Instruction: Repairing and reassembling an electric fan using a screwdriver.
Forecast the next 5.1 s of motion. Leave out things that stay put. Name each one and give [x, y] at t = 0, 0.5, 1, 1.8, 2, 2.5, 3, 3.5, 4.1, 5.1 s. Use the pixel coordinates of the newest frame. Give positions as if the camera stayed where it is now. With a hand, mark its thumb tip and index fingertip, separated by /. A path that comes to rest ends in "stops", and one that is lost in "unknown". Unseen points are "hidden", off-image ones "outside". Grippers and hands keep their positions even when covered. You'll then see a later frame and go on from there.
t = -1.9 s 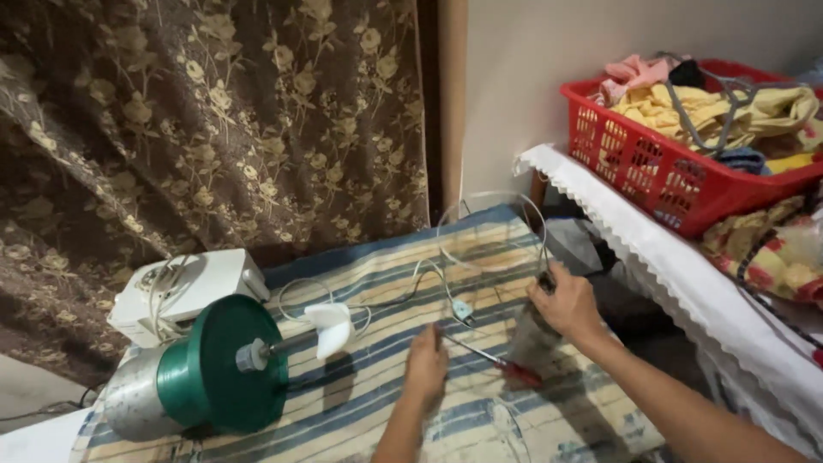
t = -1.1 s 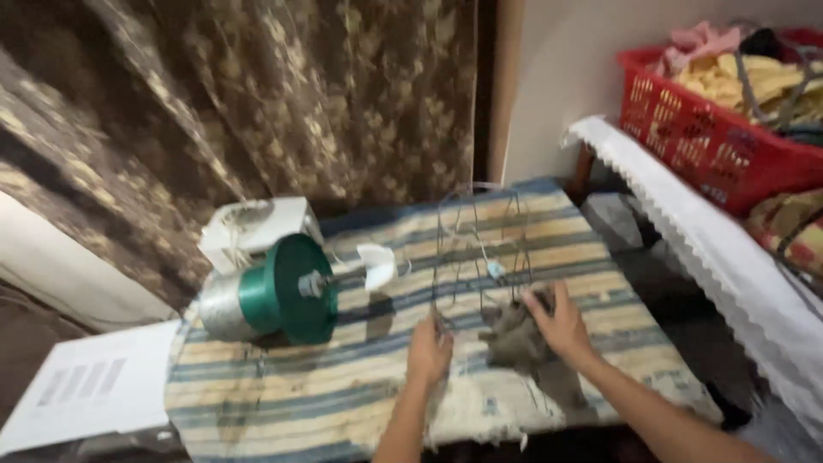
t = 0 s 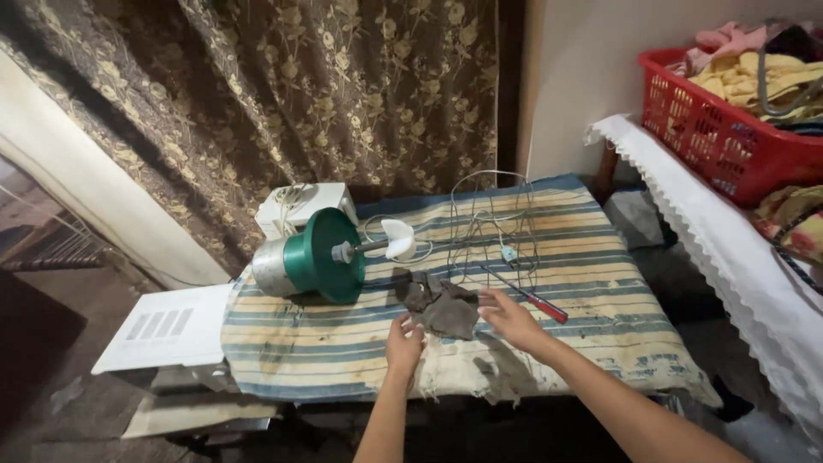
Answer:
green and grey motor unit with white handle: [306, 260] [306, 260] [306, 260] [317, 269] [307, 265] [304, 262] [266, 161] [375, 26] [459, 97] [468, 141]
left hand: [422, 327]/[410, 315] [358, 322]/[360, 318] [290, 303]/[309, 307] [296, 287]/[316, 287] [283, 281]/[308, 275] [275, 280]/[298, 269] [243, 172]/[221, 171] [362, 32]/outside [458, 76]/[417, 30] [482, 144]/[430, 102]
right hand: [481, 310]/[480, 293] [416, 304]/[418, 291] [345, 287]/[349, 273] [280, 264]/[284, 228] [272, 262]/[285, 230] [270, 270]/[279, 224] [260, 180]/[270, 100] [382, 52]/outside [475, 106]/[534, 46] [493, 170]/[534, 119]

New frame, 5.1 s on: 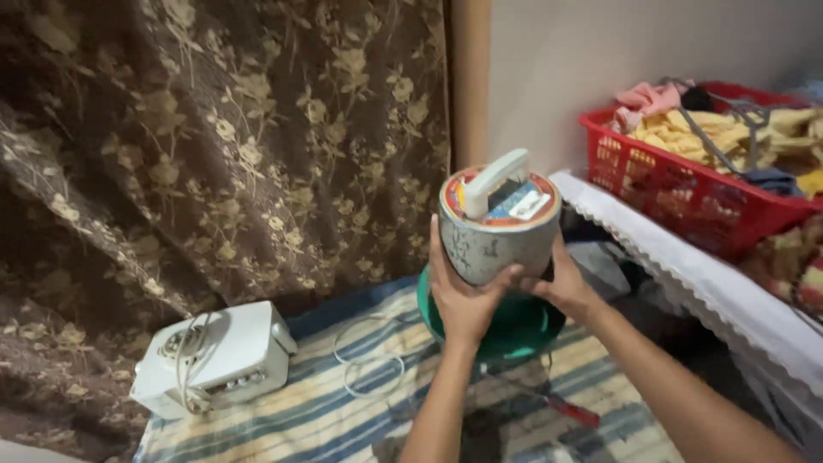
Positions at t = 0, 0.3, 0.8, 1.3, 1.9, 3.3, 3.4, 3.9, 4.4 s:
green and grey motor unit with white handle: [495, 261] [498, 265] [495, 276] [495, 276] [495, 276] [495, 276] [495, 276] [530, 280] [506, 268]
grey cloth rag: [444, 444] [444, 444] [444, 444] [439, 436] [593, 151] [535, 151] [516, 164] [534, 167] [488, 170]
left hand: [524, 269]/[434, 215] [524, 270]/[430, 213] [413, 327]/[399, 315] [433, 445]/[437, 432] [436, 303]/[427, 272] [451, 254]/[447, 264] [442, 248]/[445, 247] [429, 244]/[443, 258] [414, 225]/[436, 234]
right hand: [520, 285]/[540, 212] [526, 282]/[546, 215] [507, 325]/[532, 284] outside/[447, 452] [608, 165]/[634, 144] [549, 152]/[548, 139] [540, 166]/[551, 149] [536, 179]/[528, 150] [491, 155]/[498, 154]

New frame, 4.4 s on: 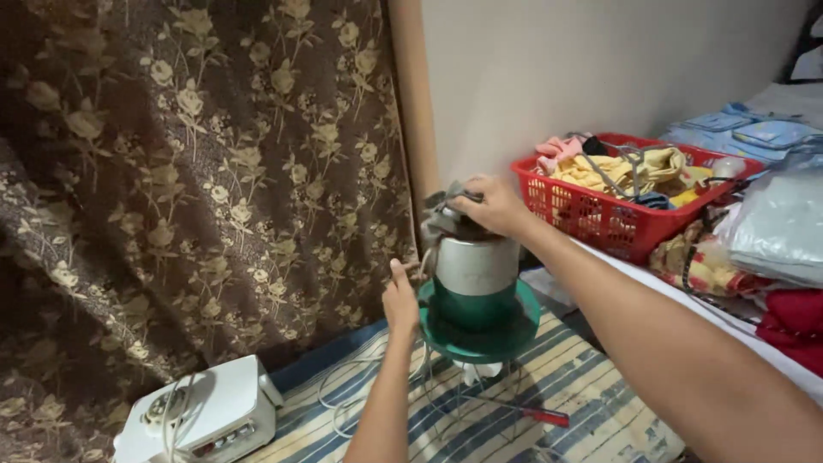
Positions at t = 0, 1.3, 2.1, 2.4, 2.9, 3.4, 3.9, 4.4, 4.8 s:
green and grey motor unit with white handle: [477, 284] [476, 297] [477, 299] [468, 290] [482, 278] [487, 285] [453, 294] [468, 287] [481, 275]
grey cloth rag: [450, 212] [456, 213] [458, 213] [447, 208] [464, 201] [474, 204] [511, 233] [414, 205] [441, 202]
left hand: [396, 264]/[414, 272] [429, 204]/[424, 186] [424, 197]/[429, 205] [425, 187]/[431, 202] [436, 195]/[442, 201] [400, 211]/[399, 213] [376, 210]/[373, 215] [372, 228]/[365, 226] [387, 228]/[388, 228]
right hand: [453, 199]/[457, 199] [460, 213]/[457, 203] [453, 195]/[464, 178] [436, 198]/[445, 195] [452, 191]/[450, 188] [454, 198]/[447, 190] [487, 241]/[477, 225] [407, 196]/[416, 203] [431, 197]/[418, 190]

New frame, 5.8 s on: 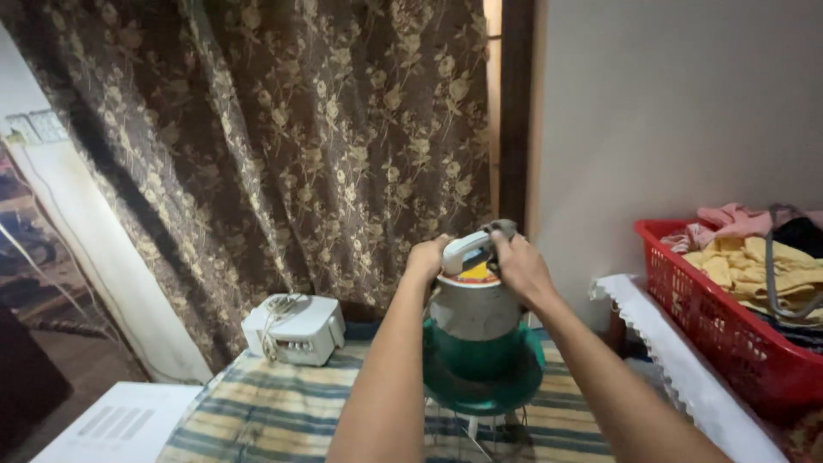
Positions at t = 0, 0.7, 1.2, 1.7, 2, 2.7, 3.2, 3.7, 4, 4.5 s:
green and grey motor unit with white handle: [477, 329] [475, 340] [474, 345] [468, 338] [472, 328] [462, 331] [463, 321] [474, 335] [481, 348] [480, 357]
grey cloth rag: [500, 242] [507, 292] [461, 289] [498, 277] [511, 323] [517, 275] [530, 384] [501, 400] [498, 426] outside
left hand: [446, 239]/[451, 252] [444, 247]/[443, 261] [442, 248]/[446, 252] [437, 240]/[437, 259] [440, 241]/[439, 253] [435, 255]/[439, 257] [413, 236]/[432, 251] [416, 364]/[419, 373] [421, 375]/[423, 384] [417, 394]/[434, 418]
right hand: [497, 231]/[501, 246] [522, 263]/[522, 276] [445, 318]/[472, 284] [458, 307]/[460, 274] [523, 333]/[511, 306] [513, 287]/[513, 275] [528, 389]/[546, 400] [471, 445]/[486, 434] outside/[462, 441] outside/[552, 461]

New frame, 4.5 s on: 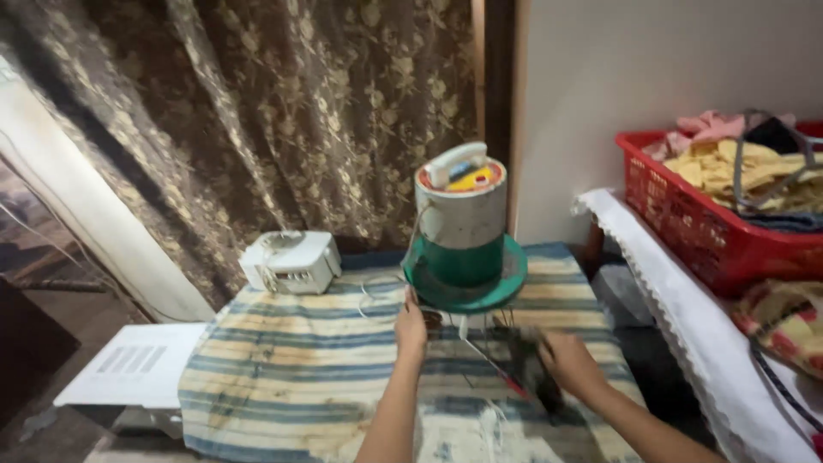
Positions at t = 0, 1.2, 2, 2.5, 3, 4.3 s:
grey cloth rag: [530, 364] [425, 389] outside outside [425, 442] [488, 418]
red-handled screwdriver: [508, 379] [505, 374] [396, 452] outside outside outside
left hand: [408, 288]/[426, 309] [403, 378]/[393, 372] [407, 435]/[416, 448] [370, 444]/[396, 439] [394, 461]/[395, 462] outside
right hand: [538, 355]/[531, 330] [524, 389]/[522, 382] outside/[409, 462] outside [459, 448]/[428, 433] [497, 398]/[479, 407]

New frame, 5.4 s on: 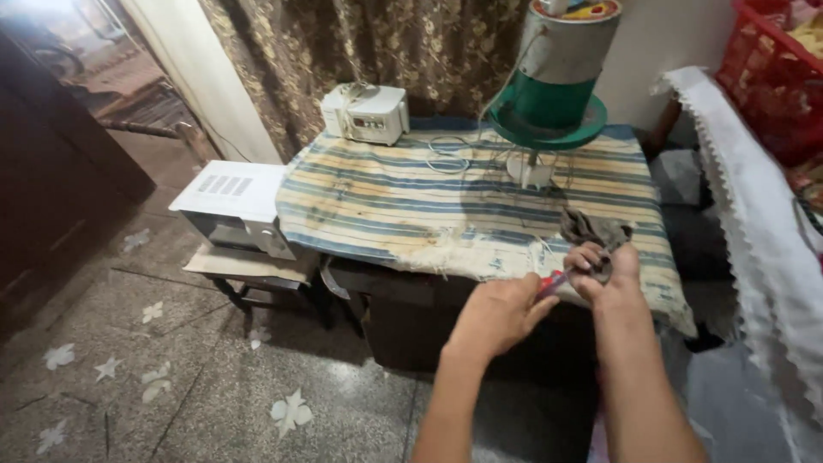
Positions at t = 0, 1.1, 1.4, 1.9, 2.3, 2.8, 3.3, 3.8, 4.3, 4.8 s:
grey cloth rag: [594, 240] [484, 216] [500, 225] [504, 256] [653, 213] [564, 213] [575, 228] [599, 187] [581, 193] [578, 201]
red-handled screwdriver: [556, 279] [511, 216] [500, 200] [521, 234] [540, 265] [520, 264] [515, 255] [563, 254] [556, 255] [494, 220]
left hand: [556, 300]/[531, 296] [476, 243]/[459, 219] [476, 245]/[470, 238] [488, 238]/[483, 239] [521, 279]/[500, 285] [503, 270]/[486, 282] [495, 266]/[483, 272] [547, 265]/[525, 275] [543, 265]/[530, 265] [475, 225]/[469, 217]
right hand: [607, 232]/[603, 241] [488, 227]/[479, 216] [500, 233]/[490, 237] [499, 260]/[503, 280] [639, 210]/[623, 231] [559, 228]/[551, 224] [578, 230]/[560, 235] [606, 209]/[594, 232] [592, 206]/[581, 212] [577, 203]/[565, 207]

